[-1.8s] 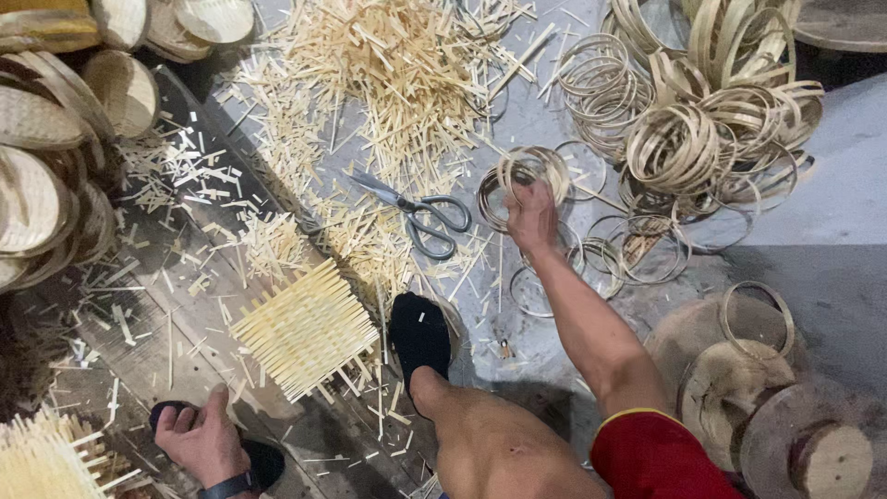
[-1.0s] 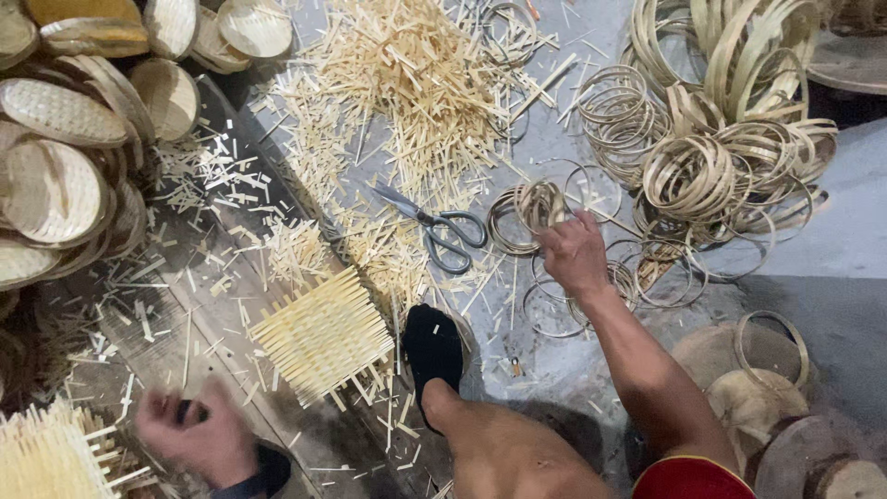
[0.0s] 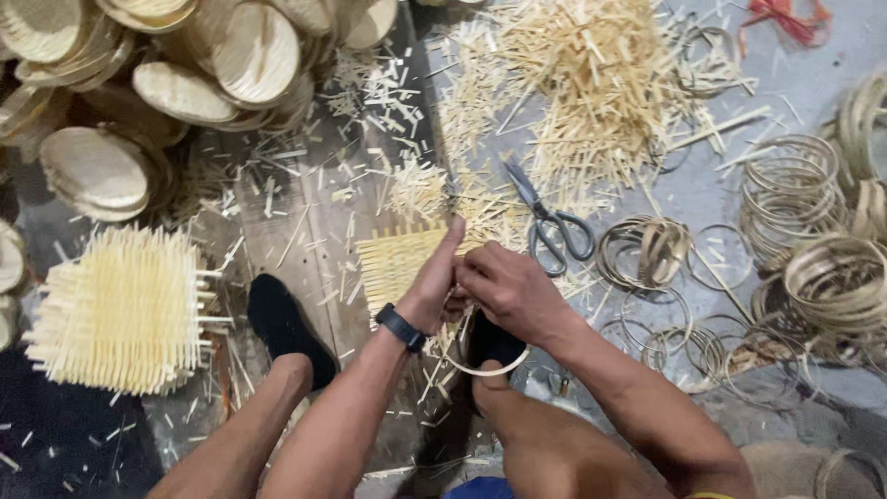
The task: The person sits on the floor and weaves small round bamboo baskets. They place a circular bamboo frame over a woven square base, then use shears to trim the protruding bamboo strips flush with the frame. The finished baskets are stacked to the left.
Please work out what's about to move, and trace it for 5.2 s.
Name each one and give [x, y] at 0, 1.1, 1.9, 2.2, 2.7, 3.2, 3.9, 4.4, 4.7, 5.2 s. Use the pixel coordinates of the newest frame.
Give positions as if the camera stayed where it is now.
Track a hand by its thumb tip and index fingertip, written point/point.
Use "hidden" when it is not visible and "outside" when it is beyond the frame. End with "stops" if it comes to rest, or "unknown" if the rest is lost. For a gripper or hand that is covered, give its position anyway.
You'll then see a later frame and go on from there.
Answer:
woven bamboo base: [402, 270] [402, 270] [402, 270] [402, 270] [402, 270] [402, 270] [412, 285] [422, 278] [422, 285] [408, 281]
thin bamboo ring: [482, 334] [413, 297] [416, 283] [418, 279] [415, 275] [422, 279] [421, 279] [430, 276] [429, 284] [413, 273]
left hand: [450, 219]/[470, 276] [362, 253]/[365, 268] [372, 270]/[369, 263] [381, 280]/[375, 269] [379, 276]/[374, 268] [387, 275]/[380, 267] [385, 260]/[381, 253] [422, 233]/[423, 230] [421, 241]/[417, 245] [412, 257]/[408, 232]
right hand: [467, 293]/[464, 275] [445, 237]/[448, 265] [447, 258]/[452, 255] [451, 264]/[456, 256] [449, 267]/[455, 258] [452, 272]/[456, 265] [461, 255]/[468, 258] [421, 309]/[421, 323] [447, 257]/[455, 261] [518, 201]/[521, 208]

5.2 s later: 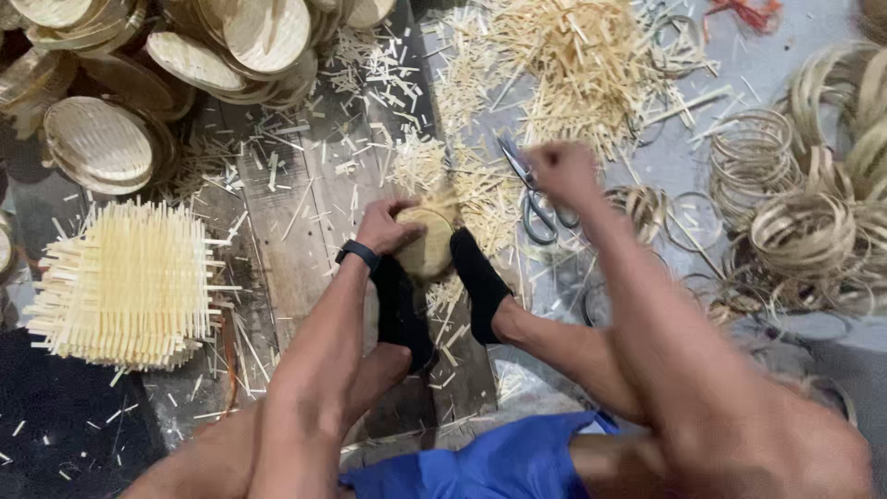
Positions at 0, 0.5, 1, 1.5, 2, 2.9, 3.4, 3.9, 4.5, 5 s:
large metal shears: [534, 194] [547, 190] [548, 223] [538, 241] [501, 225] [503, 216] [498, 218] stops
woven bamboo base: [424, 240] [442, 250] [452, 233] [445, 225] [438, 219] [442, 220] stops
thin bamboo ring: [424, 241] [441, 250] [450, 235] [445, 227] [437, 221] [441, 222] stops
round wooden mold with block handle: hidden [439, 248] [451, 233] [446, 227] [439, 221] [444, 222] [445, 223] [446, 229] stops
left hand: [423, 224]/[418, 202] [425, 291]/[433, 281] [459, 244]/[442, 214] [440, 248]/[444, 211] [453, 233]/[436, 208] [448, 235]/[430, 206] [446, 234]/[431, 208] [450, 240]/[445, 208] [449, 242]/[437, 210] [447, 256]/[454, 220]
right hand: [525, 157]/[527, 166] [561, 225]/[573, 209] [557, 255]/[560, 240] [535, 260]/[553, 249] [524, 234]/[535, 223] [529, 220]/[536, 212] [524, 222]/[534, 212] [520, 225]/[526, 204] [518, 222]/[534, 211] [525, 224]/[532, 209]

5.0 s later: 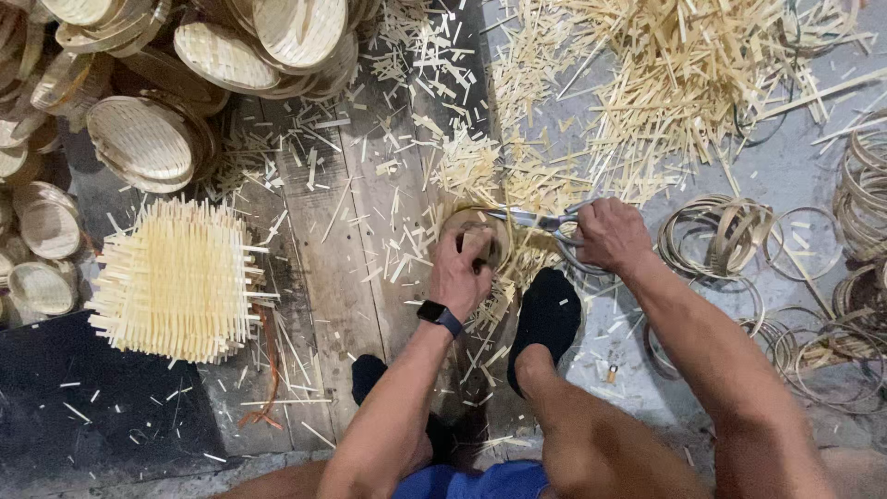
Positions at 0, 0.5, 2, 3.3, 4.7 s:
large metal shears: [546, 223] [551, 226] [553, 227] [606, 189] [617, 187]
woven bamboo base: [474, 240] [475, 244] [479, 255] stops
thin bamboo ring: [474, 240] [475, 244] [479, 255] stops
round wooden mold with block handle: [474, 240] [476, 246] [481, 256] stops
left hand: [478, 268]/[489, 232] [486, 264]/[471, 231] [473, 278]/[498, 257] [491, 267]/[476, 229] [458, 272]/[461, 274]
right hand: [578, 234]/[589, 218] [576, 233]/[593, 222] [560, 248]/[592, 224] [604, 225]/[639, 202] [505, 265]/[508, 270]

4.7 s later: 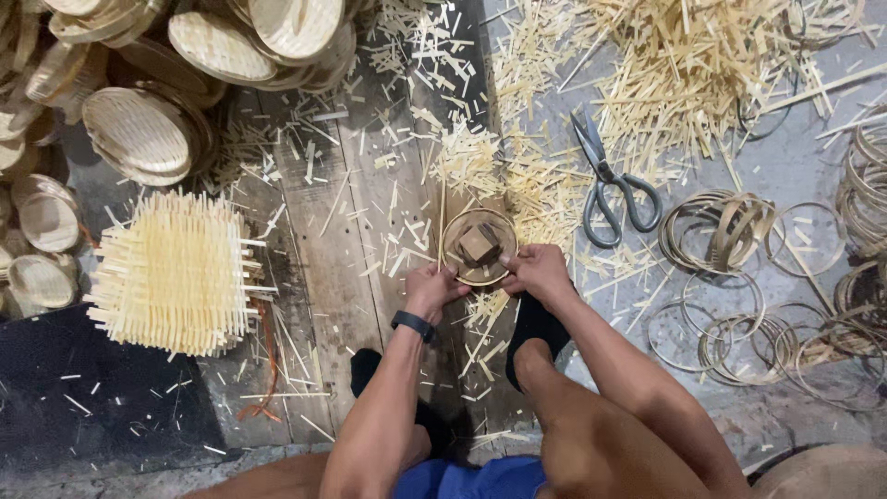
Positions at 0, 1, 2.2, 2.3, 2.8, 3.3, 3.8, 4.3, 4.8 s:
woven bamboo base: [480, 247] [445, 174] hidden hidden hidden hidden hidden hidden hidden
thin bamboo ring: [480, 247] [445, 174] hidden hidden hidden hidden hidden hidden hidden
round wooden mold with block handle: [480, 245] [535, 245] [452, 237] [451, 240] [451, 239] hidden hidden hidden hidden
woven bamboo base: [176, 273] [176, 273] [153, 270] [150, 275] [304, 197] [461, 243] [459, 244] [467, 250] [467, 250]
left hand: [454, 264]/[458, 266] [429, 123]/[424, 127] [233, 286]/[206, 278] [257, 289]/[187, 275] [341, 266]/[340, 246] [426, 247]/[388, 235] [430, 253]/[421, 246] [371, 246]/[364, 235] [448, 236]/[439, 216]
right hand: [501, 255]/[504, 261] [551, 246]/[542, 234] [488, 241]/[483, 249] [489, 246]/[487, 260] [526, 224]/[501, 225] [496, 240]/[497, 226] [491, 239]/[498, 225] [769, 247]/[797, 251] [764, 214]/[766, 201]

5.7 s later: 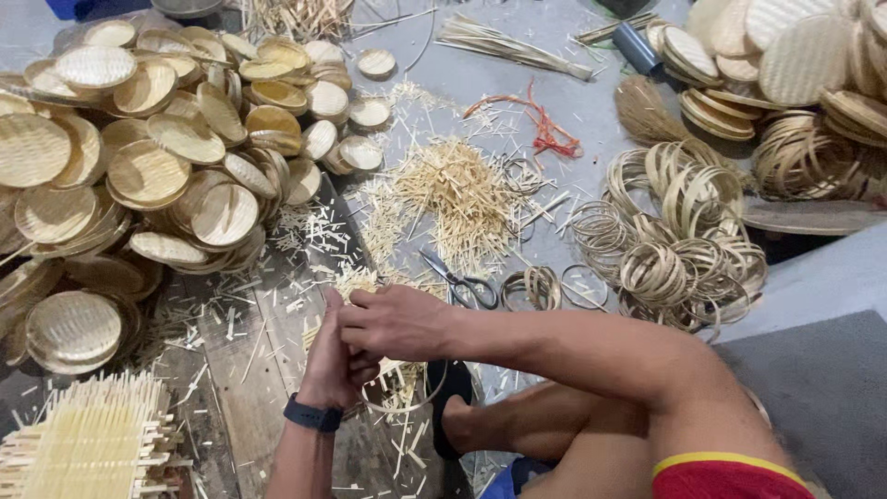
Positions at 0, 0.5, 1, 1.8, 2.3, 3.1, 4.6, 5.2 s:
woven bamboo base: [381, 363] [381, 363] [381, 363] [381, 363] [381, 363] [381, 363] [394, 330] [385, 334]
thin bamboo ring: [402, 374] [400, 368] [356, 324] [366, 330] [374, 343] [382, 338] [393, 335] [384, 341]
left hand: [323, 289]/[361, 325] [321, 298]/[350, 332] [311, 309]/[316, 318] [318, 313]/[323, 322] [347, 354]/[339, 346] [356, 347]/[346, 346] [382, 301]/[383, 301] [378, 305]/[378, 312]
right hand: [360, 344]/[356, 328] [358, 342]/[356, 329] [378, 284]/[385, 305] [387, 276]/[391, 300] [395, 324]/[399, 315] [405, 318]/[407, 315] [391, 353]/[399, 368] [397, 310]/[410, 317]

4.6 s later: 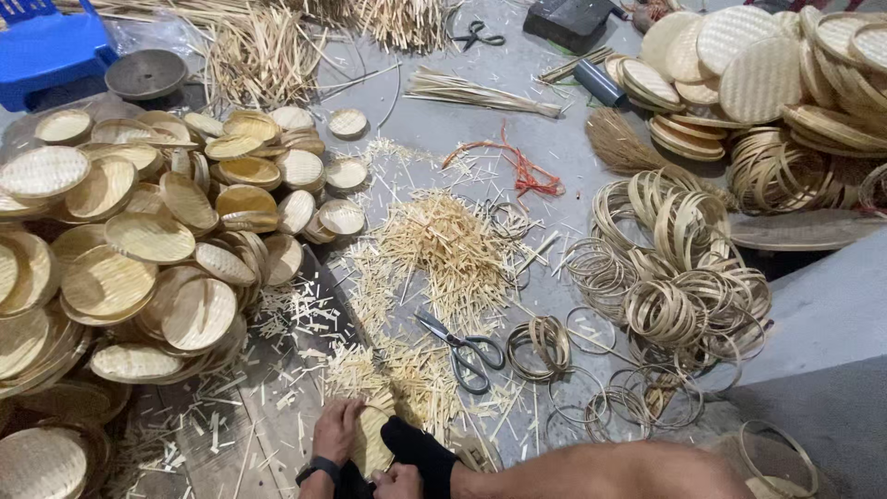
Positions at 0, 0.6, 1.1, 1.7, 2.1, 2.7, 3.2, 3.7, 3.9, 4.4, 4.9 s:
large metal shears: [460, 348] [460, 348] [460, 348] [431, 357] [443, 378] [418, 420] [404, 415] [411, 411] [416, 410] [401, 415] [391, 420]
round wooden mold with block handle: hidden hidden hidden [349, 474] [346, 442] [352, 432] [354, 438] [348, 440] stops
woven bamboo base: [370, 437] [361, 442] [344, 441] [348, 473] [343, 437] [346, 427] [348, 431] stops
thin bamboo ring: [370, 441] [361, 450] [343, 449] [350, 477] [347, 444] [352, 433] [354, 438] [347, 441] stops
left hand: [355, 402]/[356, 401] [350, 407]/[352, 413] [345, 424]/[330, 403] outside/[340, 482] [363, 461]/[338, 430] [363, 450]/[340, 426] [359, 451]/[347, 420] [365, 443]/[344, 420] [362, 445]/[336, 433] [357, 465]/[352, 431] [361, 462]/[356, 432]
right hand: [370, 465]/[380, 481] [371, 413]/[387, 416] [384, 360]/[392, 355] [451, 390]/[454, 369] [451, 401]/[453, 392] [425, 436]/[436, 411] [421, 420]/[428, 396] [424, 410]/[429, 393] [427, 411]/[435, 390] [415, 417]/[424, 388] [417, 410]/[417, 396]

